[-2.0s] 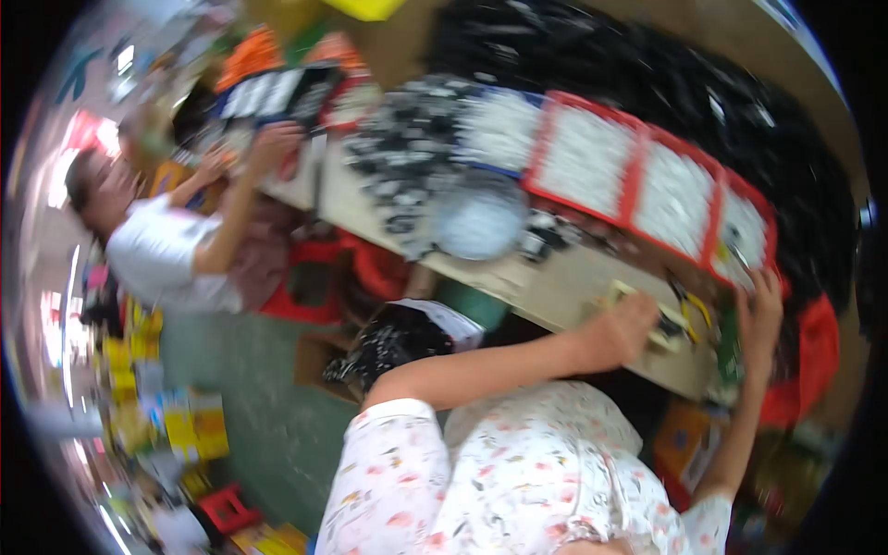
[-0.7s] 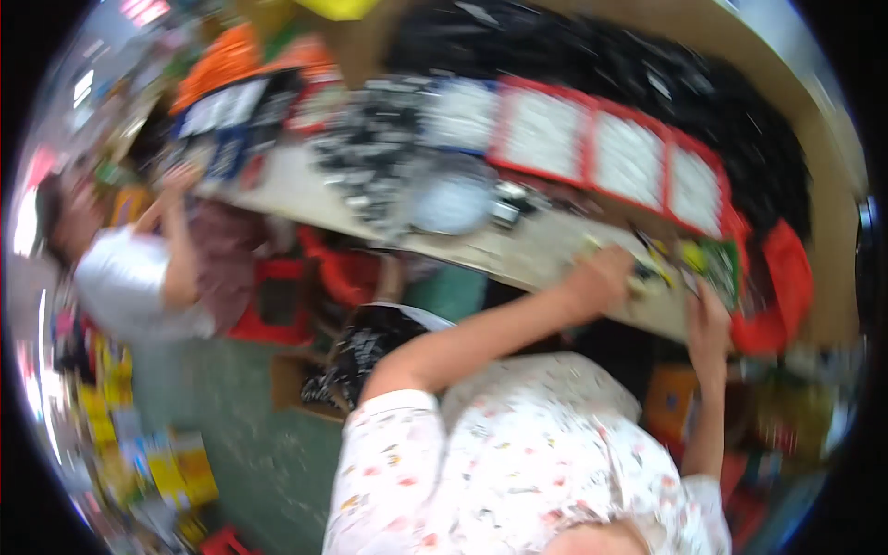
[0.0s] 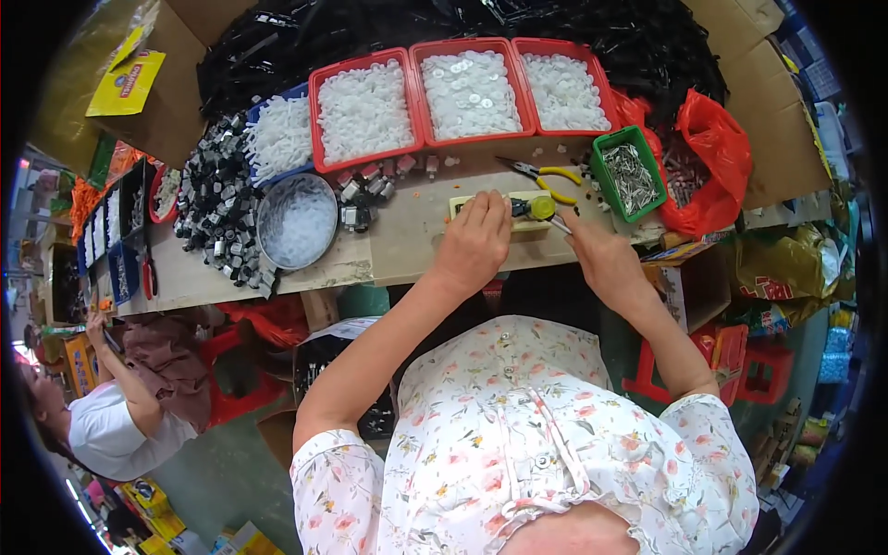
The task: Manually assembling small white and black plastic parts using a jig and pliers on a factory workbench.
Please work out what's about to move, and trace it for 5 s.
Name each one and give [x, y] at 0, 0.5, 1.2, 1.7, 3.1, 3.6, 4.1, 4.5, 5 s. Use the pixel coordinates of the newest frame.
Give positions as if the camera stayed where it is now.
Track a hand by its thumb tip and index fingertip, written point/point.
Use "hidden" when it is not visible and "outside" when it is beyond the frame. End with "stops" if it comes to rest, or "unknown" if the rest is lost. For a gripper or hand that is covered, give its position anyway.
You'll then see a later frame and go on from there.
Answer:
small mallet with yellow tip and black handle: [570, 233] [594, 205] [520, 201] [569, 214] [607, 118] stops
yellow-handled pliers: [544, 176] [544, 176] [544, 176] [544, 176] [544, 176] [539, 171] [564, 181] [547, 208] [562, 210]
black plastic gearbox assembly: [511, 207] [502, 206] [492, 206] [503, 208] [515, 208] [507, 202] [485, 204] [496, 218] [500, 251]
left hand: [500, 226]/[502, 199] [519, 252]/[517, 222] [522, 256]/[521, 224] [485, 242]/[483, 216] [507, 221]/[508, 196] [493, 221]/[497, 188] [499, 211]/[487, 189] [512, 217]/[499, 218] [510, 222]/[523, 243]
right hand: [578, 242]/[568, 211] [587, 211]/[579, 171] [527, 200]/[513, 169] [562, 222]/[555, 187] [583, 128]/[583, 109] [558, 196]/[553, 181] [582, 209]/[566, 198] [561, 229]/[558, 219] [581, 237]/[569, 224]

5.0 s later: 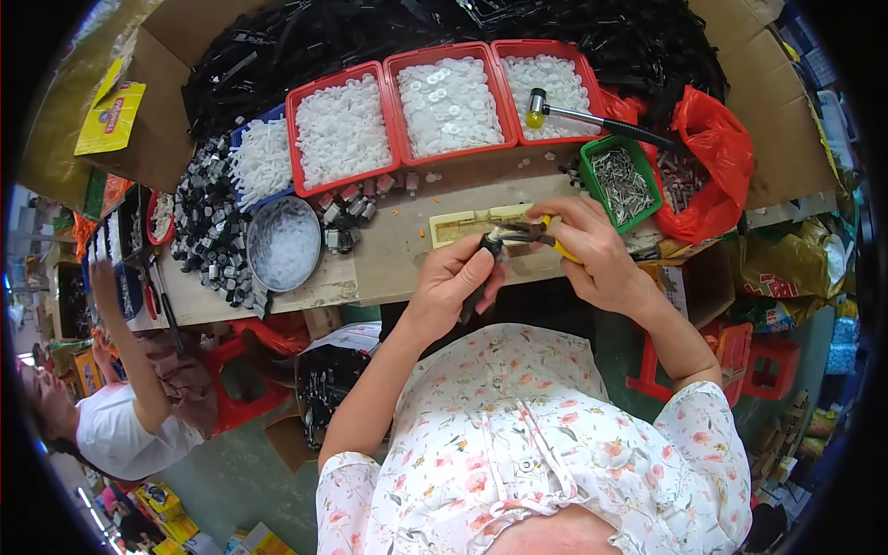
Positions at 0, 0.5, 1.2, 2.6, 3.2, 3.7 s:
yellow-handled pliers: [541, 233] [543, 257] [545, 255] [530, 181] [508, 175] [508, 175]
black plastic gearbox assembly: [479, 276] [493, 258] [489, 259] hidden hidden hidden
left hand: [487, 248]/[504, 265] [509, 269]/[496, 261] [502, 264]/[501, 279] [354, 63]/[335, 64] [478, 240]/[461, 229] [350, 259]/[345, 239]
right hand: [567, 254]/[553, 243] [567, 272]/[554, 257] [561, 266]/[562, 257] [555, 207]/[541, 179] [514, 213]/[496, 184] [505, 236]/[493, 227]

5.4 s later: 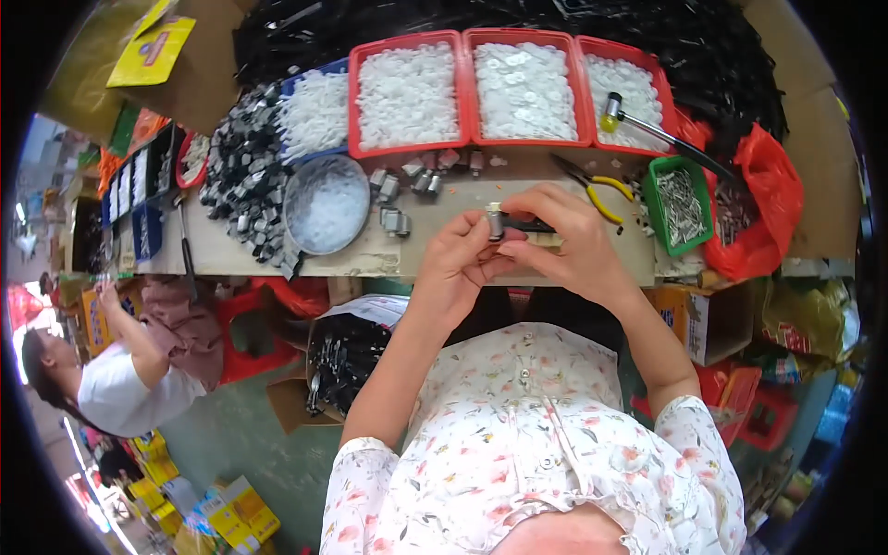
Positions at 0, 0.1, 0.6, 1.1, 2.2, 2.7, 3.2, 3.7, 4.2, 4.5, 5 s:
long black plastic housing half: [527, 225] [536, 223] [548, 224] [539, 226] [562, 227] [562, 227] [562, 227] [562, 227] [562, 227] [562, 227] [545, 225]
small silver motor: [495, 223] [511, 225] [522, 220] stops
small white plastic gear: hidden hidden hidden hidden hidden [505, 141] [551, 205] [550, 211] [553, 219] [549, 230] [537, 222]
thin metal axle pin: hidden hidden hidden hidden hidden hidden [560, 207] [558, 214] [556, 221] [548, 228] [537, 225]
left hand: [489, 220]/[501, 215] [489, 214]/[506, 214] [492, 215]/[490, 205] [513, 242]/[515, 221] [426, 96]/[417, 92] [498, 137]/[501, 134] [540, 205]/[539, 195] [543, 216]/[541, 208] [541, 225]/[540, 217] [547, 237]/[540, 221] [532, 240]/[531, 207]
right hand: [517, 245]/[518, 210] [520, 244]/[519, 207] [532, 232]/[536, 211] [529, 235]/[529, 214] [696, 215]/[699, 211] [632, 209]/[633, 200] [574, 214]/[576, 204] [566, 222]/[569, 210] [566, 228]/[572, 217] [563, 235]/[566, 224] [555, 229]/[559, 220]

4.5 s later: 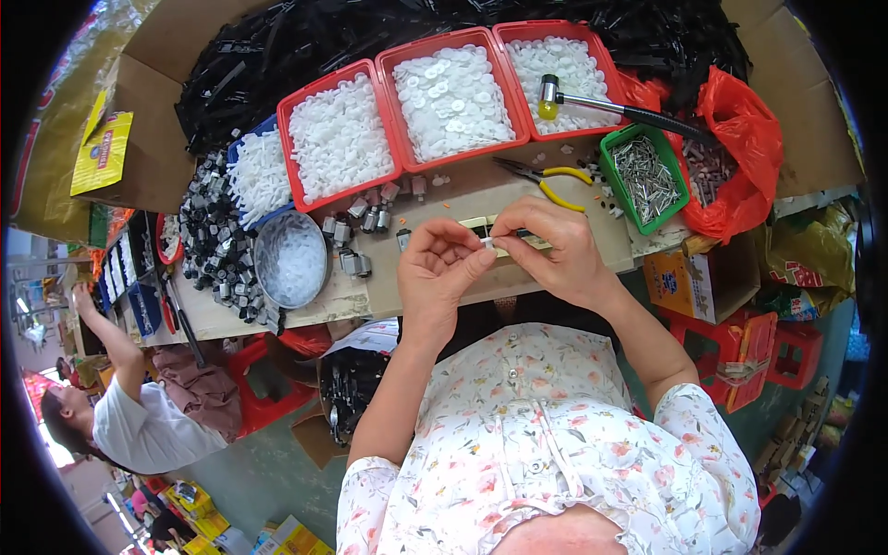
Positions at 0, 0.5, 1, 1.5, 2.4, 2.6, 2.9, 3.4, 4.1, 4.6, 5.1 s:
long black plastic housing half: [511, 236] [487, 235] [490, 237] [507, 232] stops
small white plastic gear: hidden hidden hidden hidden hidden hidden hidden hidden [499, 187] [504, 195] [501, 219]
thin metal axle pin: hidden hidden hidden hidden hidden hidden [624, 165] [533, 166] [504, 187] [506, 197] [502, 220]
left hand: [487, 251]/[477, 235] [478, 254]/[466, 222] [481, 264]/[482, 245] [482, 257]/[480, 239] [470, 116]/[470, 101] [468, 117]/[464, 103] [466, 119]/[467, 105] [482, 148]/[475, 135] [503, 196]/[497, 180] [497, 203]/[498, 189] [499, 239]/[496, 216]
right hand: [504, 243]/[503, 232] [499, 235]/[499, 226] [497, 235]/[496, 224] [632, 173]/[634, 164] [649, 173]/[651, 165] [653, 171]/[654, 163] [635, 170]/[636, 162] [545, 173]/[546, 165] [516, 196]/[516, 186] [518, 209]/[517, 195] [516, 226]/[514, 215]

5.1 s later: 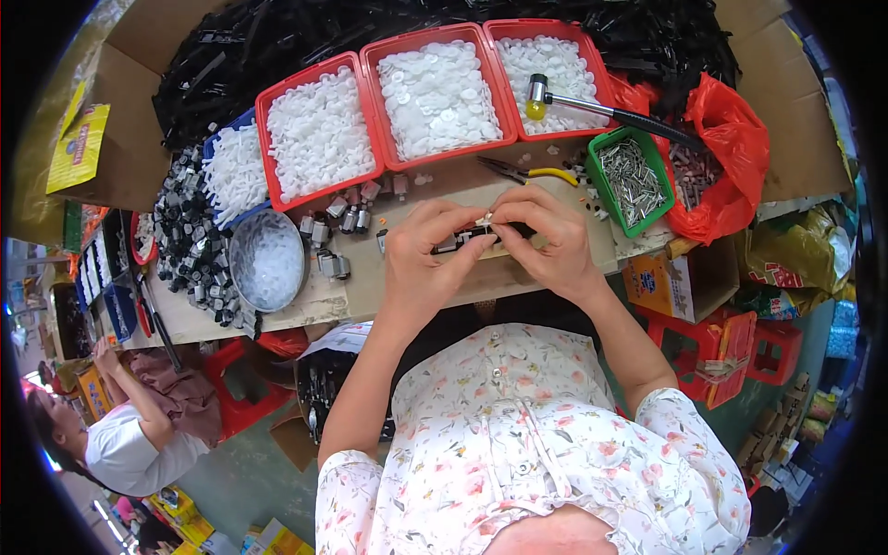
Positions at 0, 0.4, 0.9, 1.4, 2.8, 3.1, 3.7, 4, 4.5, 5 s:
long black plastic housing half: [481, 234] [472, 234] [472, 236] [474, 236] [501, 233] stops
small white plastic gear: [486, 221] [468, 234] [466, 238] [466, 236] hidden hidden hidden hidden hidden hidden
small white plastic gear: hidden hidden hidden hidden hidden hidden hidden [561, 152] [539, 177] [534, 198]
thin metal axle pin: hidden hidden hidden hidden hidden hidden hidden [585, 158] [548, 175] [536, 186]
left hand: [483, 241]/[481, 217] [467, 260]/[465, 240] [469, 270]/[475, 251] [467, 272]/[473, 257] [551, 116]/[555, 116] [549, 116]/[549, 116] [552, 111]/[544, 113] [554, 146]/[550, 151] [527, 174]/[523, 178] [521, 187]/[524, 197]
right hand: [501, 228]/[499, 216] [490, 243]/[489, 234] [490, 249]/[486, 237] [494, 250]/[489, 234] [632, 169]/[637, 166] [636, 181]/[642, 177] [636, 179]/[644, 173] [594, 168]/[600, 164] [557, 184]/[566, 177] [547, 197]/[542, 180]

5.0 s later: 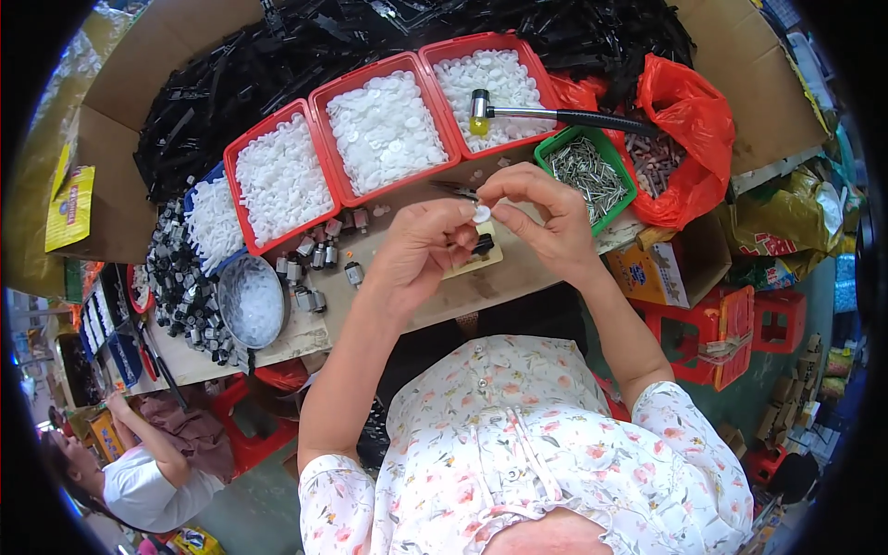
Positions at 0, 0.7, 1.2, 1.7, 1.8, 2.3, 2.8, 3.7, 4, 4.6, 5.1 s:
long black plastic housing half: [472, 246] [472, 246] [472, 246] [445, 256] [443, 256] [439, 255] [432, 259] [450, 251] stops
small white plastic gear: [481, 214] [465, 226] [466, 238] [451, 249] [442, 254] [442, 257] hidden hidden hidden hidden hidden
thin metal axle pin: [481, 202] [464, 221] [468, 242] hidden hidden hidden hidden hidden hidden hidden hidden
left hand: [466, 205]/[473, 214] [470, 252]/[463, 215] [465, 257]/[460, 229] [448, 270]/[433, 236] [440, 280]/[431, 255] [447, 286]/[444, 264] [434, 286]/[439, 266] [431, 289]/[440, 262] [336, 244]/[326, 220] [220, 201]/[218, 192] [228, 199]/[224, 187]
right hand: [494, 212]/[487, 196] [476, 232]/[479, 219] [481, 237]/[477, 224] [471, 251]/[467, 240] [467, 255]/[461, 244] [458, 259]/[454, 248] [455, 271]/[446, 255] [652, 165]/[652, 154] [664, 161]/[667, 150] [663, 173]/[662, 158] [641, 167]/[639, 153]

